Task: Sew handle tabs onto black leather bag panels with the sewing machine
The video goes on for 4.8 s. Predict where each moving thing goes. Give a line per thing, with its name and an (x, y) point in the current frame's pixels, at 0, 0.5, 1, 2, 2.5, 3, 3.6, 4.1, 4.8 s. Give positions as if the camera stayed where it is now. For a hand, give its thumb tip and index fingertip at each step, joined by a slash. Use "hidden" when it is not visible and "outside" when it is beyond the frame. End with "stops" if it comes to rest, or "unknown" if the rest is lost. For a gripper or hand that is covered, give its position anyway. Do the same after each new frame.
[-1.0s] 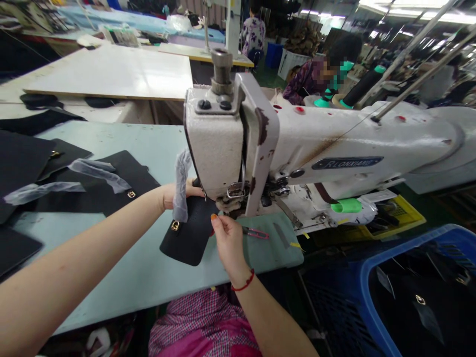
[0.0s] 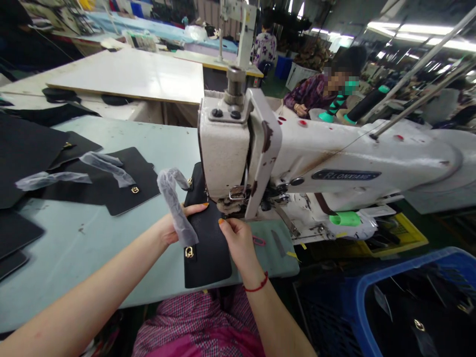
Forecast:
left hand: (208, 209)/(214, 206) (209, 209)/(215, 209) (208, 207)/(215, 205) (207, 208)/(214, 207) (212, 221)/(214, 211) (213, 220)/(214, 209) (215, 223)/(217, 214) (215, 222)/(216, 212) (212, 210)/(215, 206)
right hand: (221, 220)/(225, 236) (222, 221)/(230, 237) (222, 217)/(230, 235) (223, 220)/(223, 234) (235, 216)/(237, 223) (235, 214)/(238, 221) (236, 214)/(239, 222) (236, 213)/(238, 220) (232, 216)/(228, 223)

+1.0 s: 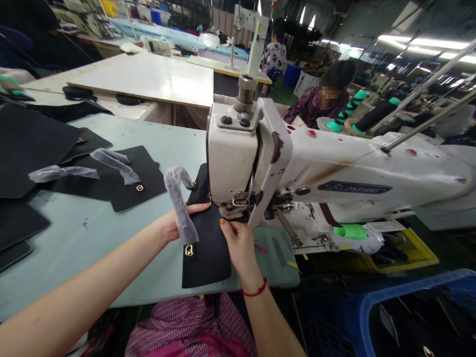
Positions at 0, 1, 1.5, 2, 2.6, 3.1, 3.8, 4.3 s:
left hand: (210, 210)/(217, 209) (209, 210)/(215, 210) (213, 224)/(216, 215) (215, 224)/(216, 212) (216, 227)/(218, 217) (216, 225)/(217, 216) (213, 213)/(217, 209) (217, 198)/(219, 192)
right hand: (223, 221)/(231, 240) (224, 224)/(224, 239) (237, 220)/(239, 228) (237, 219)/(240, 226) (238, 219)/(240, 227) (238, 218)/(239, 225) (234, 221)/(229, 227) (227, 230)/(223, 243)

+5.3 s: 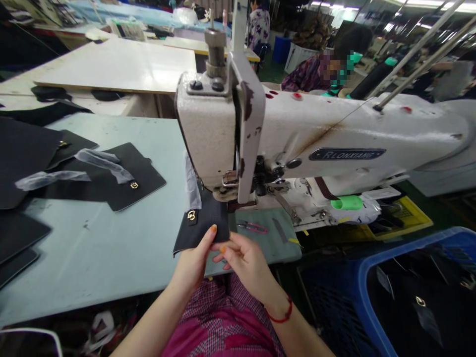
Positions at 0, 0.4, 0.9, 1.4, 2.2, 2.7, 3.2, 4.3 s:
black leather bag panel with wrapped handle: (205, 218) (204, 218) (203, 220) (200, 212) (186, 199) (185, 199) hidden (171, 225)
left hand: (213, 228)/(209, 217) (214, 229)/(214, 230) (218, 234)/(213, 250) (217, 220)/(215, 236) (217, 201)/(210, 214) (216, 199)/(214, 212) unknown
right hand: (222, 247)/(214, 236) (226, 231)/(221, 250) (227, 232)/(223, 249) (226, 218)/(222, 233) (226, 212)/(220, 225) (223, 222)/(219, 236) (232, 222)/(232, 237) (220, 210)/(229, 228)

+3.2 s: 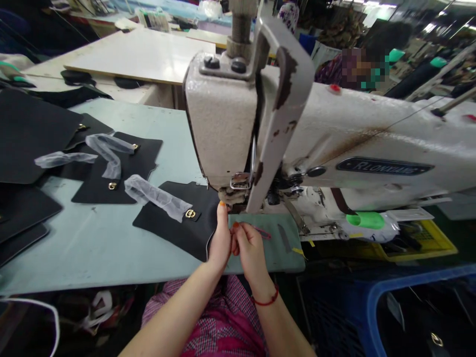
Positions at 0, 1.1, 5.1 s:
right hand: (235, 224)/(234, 239) (225, 209)/(232, 230) (227, 220)/(216, 238)

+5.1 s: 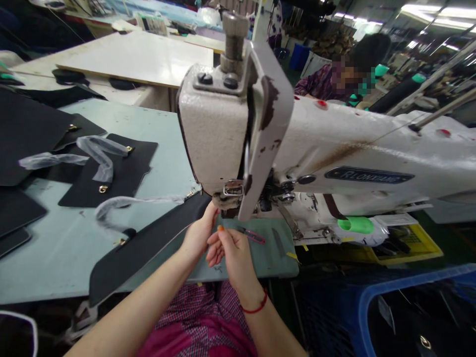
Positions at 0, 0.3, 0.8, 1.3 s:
black leather bag panel with wrapped handle: hidden (164, 262) (154, 258) (165, 278)
right hand: (221, 226)/(209, 244) (231, 223)/(224, 238) (210, 207)/(203, 223) (212, 211)/(214, 231)

